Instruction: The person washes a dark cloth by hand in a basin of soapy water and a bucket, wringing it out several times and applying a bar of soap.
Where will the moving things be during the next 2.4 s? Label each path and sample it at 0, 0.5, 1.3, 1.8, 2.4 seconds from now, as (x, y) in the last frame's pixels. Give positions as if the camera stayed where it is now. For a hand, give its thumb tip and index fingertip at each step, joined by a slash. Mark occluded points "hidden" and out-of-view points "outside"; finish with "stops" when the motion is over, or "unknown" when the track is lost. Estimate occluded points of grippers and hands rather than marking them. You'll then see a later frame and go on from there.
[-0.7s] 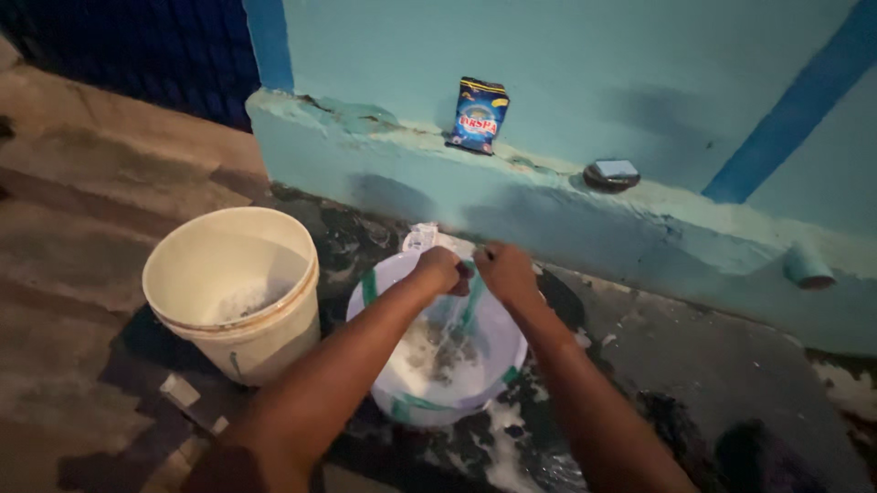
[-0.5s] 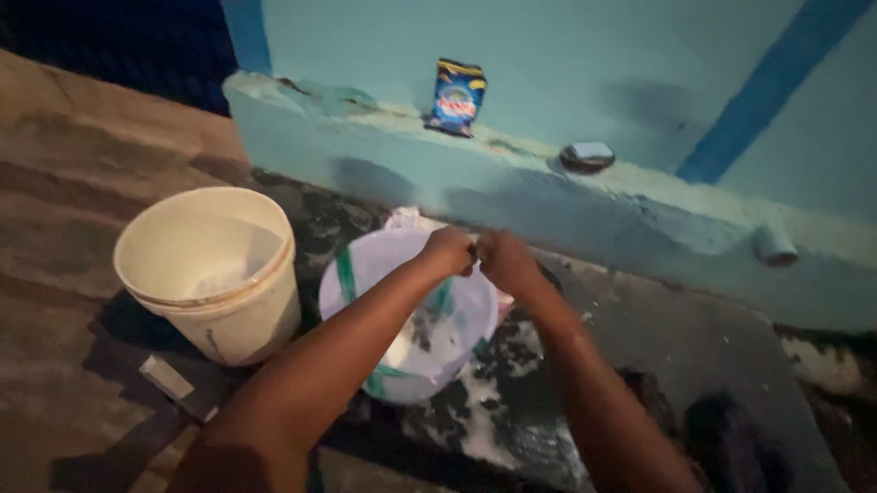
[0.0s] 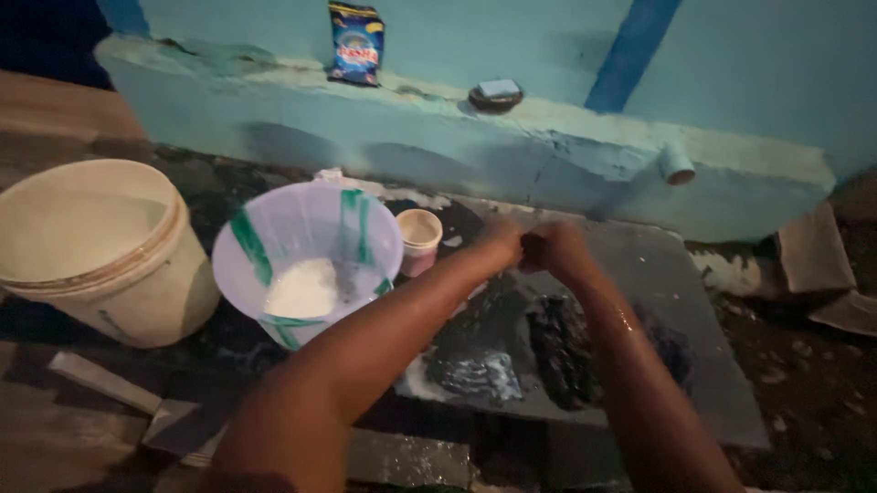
small dark wet cloth: (530, 249) (604, 293) (623, 407) (628, 417) (644, 436)
left hand: (526, 252)/(518, 241) (610, 307)/(612, 259) (602, 388)/(598, 363) (601, 403)/(589, 391) (606, 406)/(599, 388)
right hand: (526, 256)/(531, 254) (602, 294)/(606, 295) (625, 414)/(630, 379) (642, 392)/(660, 383) (652, 400)/(673, 398)

